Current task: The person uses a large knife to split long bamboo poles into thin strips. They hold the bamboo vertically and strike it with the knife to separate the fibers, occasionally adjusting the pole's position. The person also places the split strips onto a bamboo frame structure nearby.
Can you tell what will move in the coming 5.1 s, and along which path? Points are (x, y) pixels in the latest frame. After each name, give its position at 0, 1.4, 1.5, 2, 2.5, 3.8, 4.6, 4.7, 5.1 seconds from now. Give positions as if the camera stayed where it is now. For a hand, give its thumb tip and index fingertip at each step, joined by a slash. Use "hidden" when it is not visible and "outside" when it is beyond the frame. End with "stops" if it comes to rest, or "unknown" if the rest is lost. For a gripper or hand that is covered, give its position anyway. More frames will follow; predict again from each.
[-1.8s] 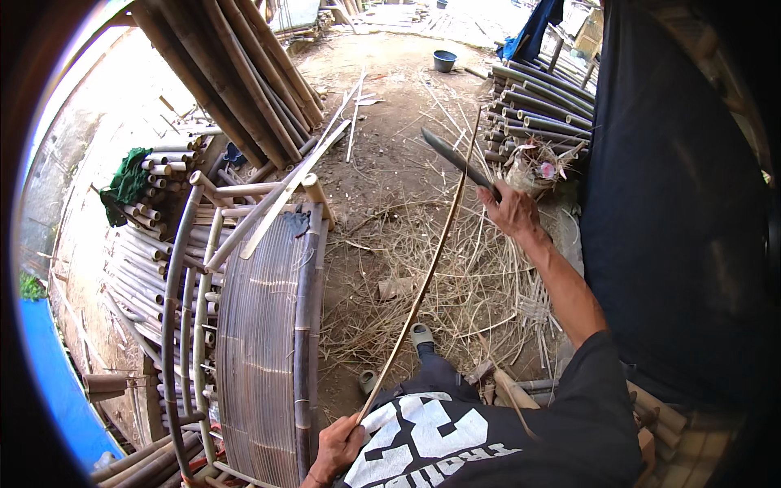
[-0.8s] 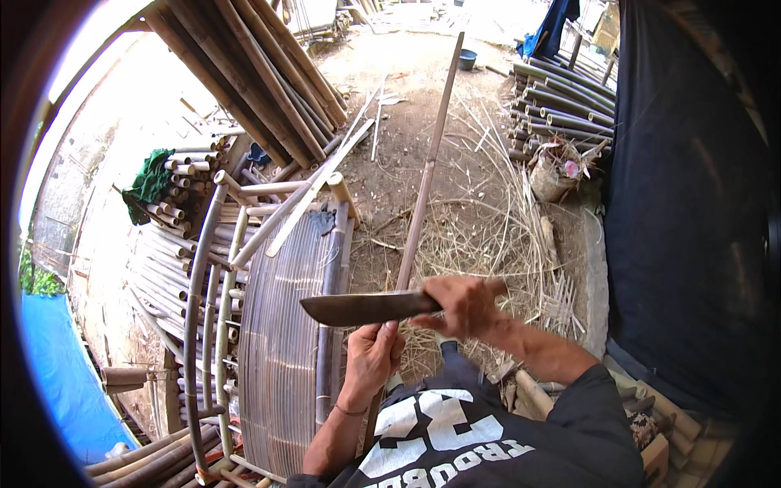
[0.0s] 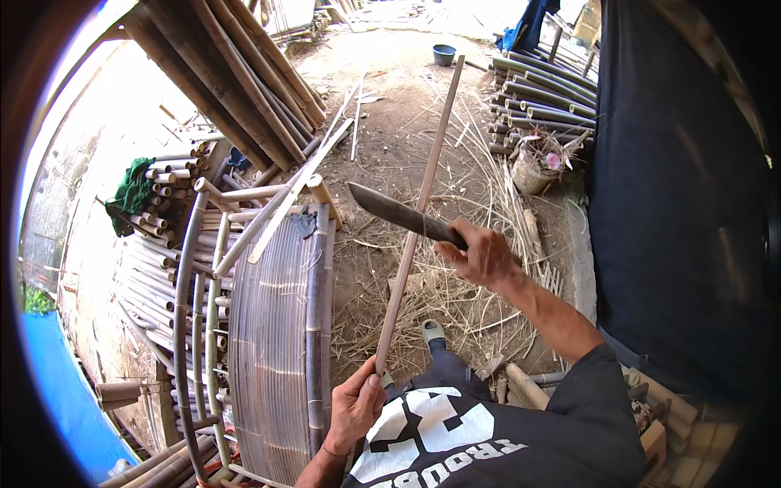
large knife: (425, 224) (430, 195) (422, 223) (482, 147) (577, 102) (472, 146) (423, 258) (401, 272) (461, 212)
thin bamboo strip: (417, 220) (419, 232) (420, 231) (441, 255) (424, 279) (440, 250) (268, 226) (271, 270) (375, 298)
left hand: (379, 379)/(383, 357) (377, 344)/(400, 326) (376, 353)/(399, 335) (358, 428)/(380, 416) (343, 466)/(349, 446) (372, 423)/(383, 412) (334, 283)/(323, 271) (345, 270)/(346, 261) (385, 340)/(364, 310)
right hand: (450, 232)/(465, 235) (439, 225)/(456, 227) (433, 249)/(451, 239) (492, 172)/(507, 181) (565, 125)/(571, 147) (486, 178)/(501, 186) (410, 267)/(412, 275) (392, 277)/(392, 288) (435, 215)/(437, 226)

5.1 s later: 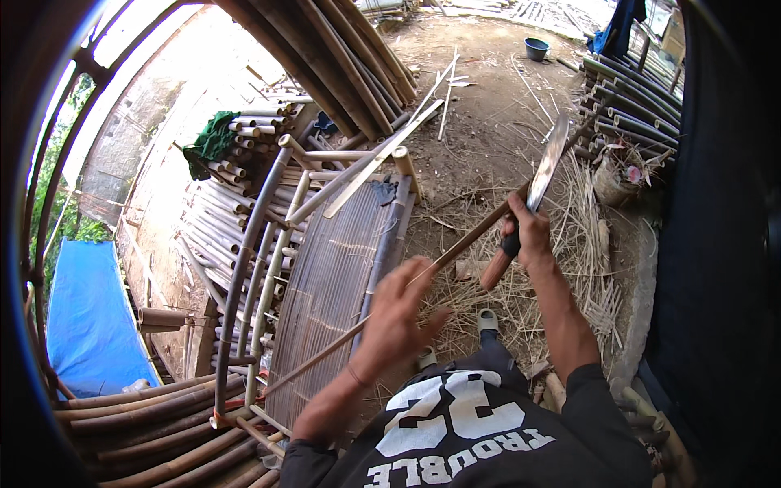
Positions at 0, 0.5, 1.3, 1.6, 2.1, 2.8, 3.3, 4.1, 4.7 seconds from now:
large knife: (535, 195) (473, 248) (565, 158) (518, 191) (457, 251) (511, 178) (555, 161) (460, 262) (562, 165)
thin bamboo strip: (439, 262) (475, 202) (509, 219) (486, 216) (459, 199) (492, 216) (513, 217) (482, 206) (495, 252)
left hand: (440, 304)/(426, 270) (447, 280)/(454, 275) (390, 393)/(397, 386) (398, 365)/(408, 352) (431, 281)/(438, 266) (429, 339)/(438, 324) (384, 397)/(397, 391) (435, 294)/(453, 279) (385, 399)/(408, 389)
right hand: (509, 194)/(509, 205) (476, 265)/(502, 259) (573, 178)/(586, 176) (533, 213)/(548, 213) (463, 274)/(483, 263) (520, 206)/(536, 216) (567, 181)/(575, 188) (463, 287)/(490, 274) (569, 193)/(582, 210)

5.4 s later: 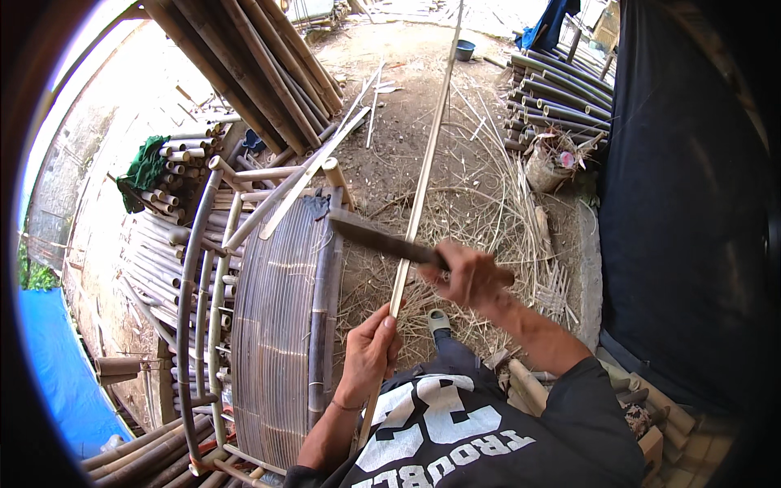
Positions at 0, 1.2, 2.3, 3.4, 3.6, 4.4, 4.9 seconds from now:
large knife: (411, 250) (495, 169) (604, 228) (420, 199) (392, 300) (434, 201) (471, 163)
thin bamboo strip: (417, 207) (452, 246) (273, 305) (386, 234) (378, 218) (422, 220) (438, 223)
left hand: (391, 316)/(402, 303) (378, 404)/(387, 394) (266, 296)/(283, 298) (381, 344)/(394, 333) (378, 320)/(385, 310) (391, 365)/(397, 351) (369, 411)/(375, 401)
right hand: (417, 278)/(442, 266) (466, 183)/(467, 200) (586, 221)/(578, 225) (428, 216)/(449, 215) (402, 301)/(427, 284) (443, 224)/(464, 227) (480, 185)/(492, 192)

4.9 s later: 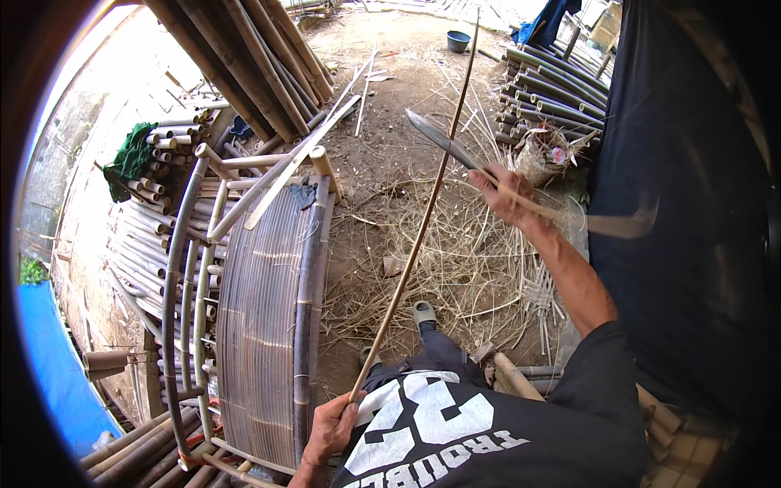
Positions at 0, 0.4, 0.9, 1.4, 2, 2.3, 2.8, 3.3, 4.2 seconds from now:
large knife: (464, 156) (483, 161) (408, 231) (405, 242) (446, 198) (482, 160) (538, 127) (402, 244) (533, 125)
thin bamboo strip: (427, 217) (439, 244) (401, 224) (398, 228) (426, 235) (442, 243) (404, 227) (407, 201) (447, 239)
left hand: (355, 408)/(361, 398) (358, 416)/(371, 418) (391, 296)/(401, 285) (383, 316)/(384, 300) (389, 350)/(392, 332) (365, 403)/(368, 388) (348, 389)/(353, 375) (385, 306)/(390, 287) (336, 438)/(348, 424)
right hand: (472, 180)/(484, 187) (483, 160)/(475, 181) (412, 253)/(429, 260) (412, 280)/(437, 270) (451, 218)/(471, 219) (492, 179)/(507, 191) (538, 144)/(539, 166) (419, 254)/(436, 255) (545, 145)/(548, 152)

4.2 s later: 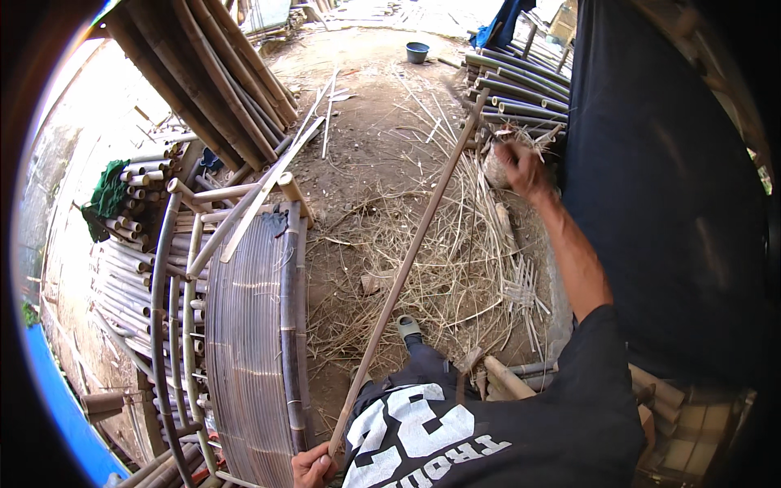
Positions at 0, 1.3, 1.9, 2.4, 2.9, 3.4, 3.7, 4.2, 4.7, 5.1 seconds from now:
large knife: (486, 128) (442, 173) (552, 137) (360, 284) (422, 189) (456, 132) (506, 116) (406, 230) (276, 207) (160, 269)
thin bamboo strip: (411, 253) (413, 235) (398, 335) (359, 221) (404, 205) (419, 212) (446, 212) (115, 346) (167, 356) (136, 378)
left hand: (327, 457)/(338, 443) (340, 428)/(355, 410) (310, 479)/(328, 467) (355, 311)/(369, 301) (370, 360)/(381, 346) (353, 441)/(365, 435) (361, 457)/(372, 452) (144, 360)/(147, 347) (201, 394)/(201, 386) (192, 410)/(196, 405)
right hand: (499, 147)/(504, 153) (454, 189)/(474, 191) (534, 121)/(536, 138) (375, 288)/(397, 270) (431, 209)/(446, 206) (469, 152)/(476, 155) (501, 105)/(504, 124) (394, 230)/(404, 235) (259, 205)/(267, 214) (154, 277)/(164, 278)

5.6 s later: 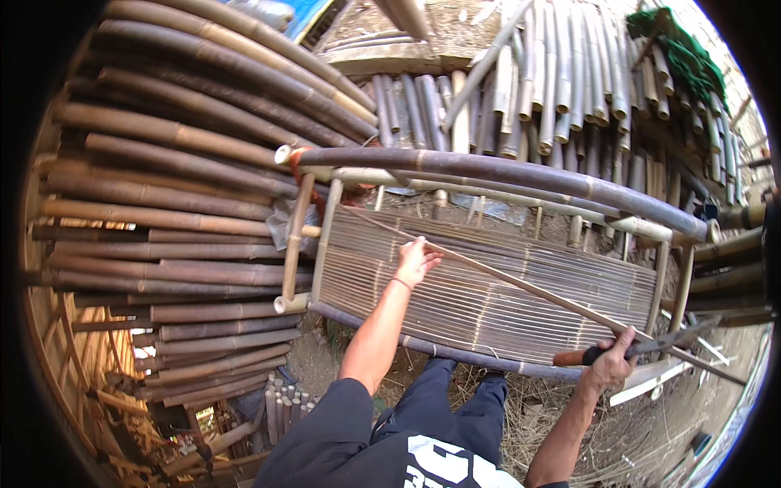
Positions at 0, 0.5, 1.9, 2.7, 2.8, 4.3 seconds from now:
large knife: (635, 349) (627, 269) (612, 271) (472, 471) (460, 475) (537, 485)
thin bamboo strip: (525, 287) (617, 248) (593, 240) (593, 254) (593, 254) hidden
wide pale bamboo strip: (653, 383) (653, 383) (653, 383) (653, 383) (653, 383) (555, 477)
left hand: (418, 238)/(425, 245) (516, 235)/(498, 237) (516, 237)/(509, 229) (552, 330)/(546, 328) (562, 347)/(557, 351) outside/(450, 479)
right hand: (629, 326)/(620, 328) (614, 280)/(633, 284) (600, 283)/(609, 277) (495, 450)/(500, 450) (484, 461)/(487, 463) outside

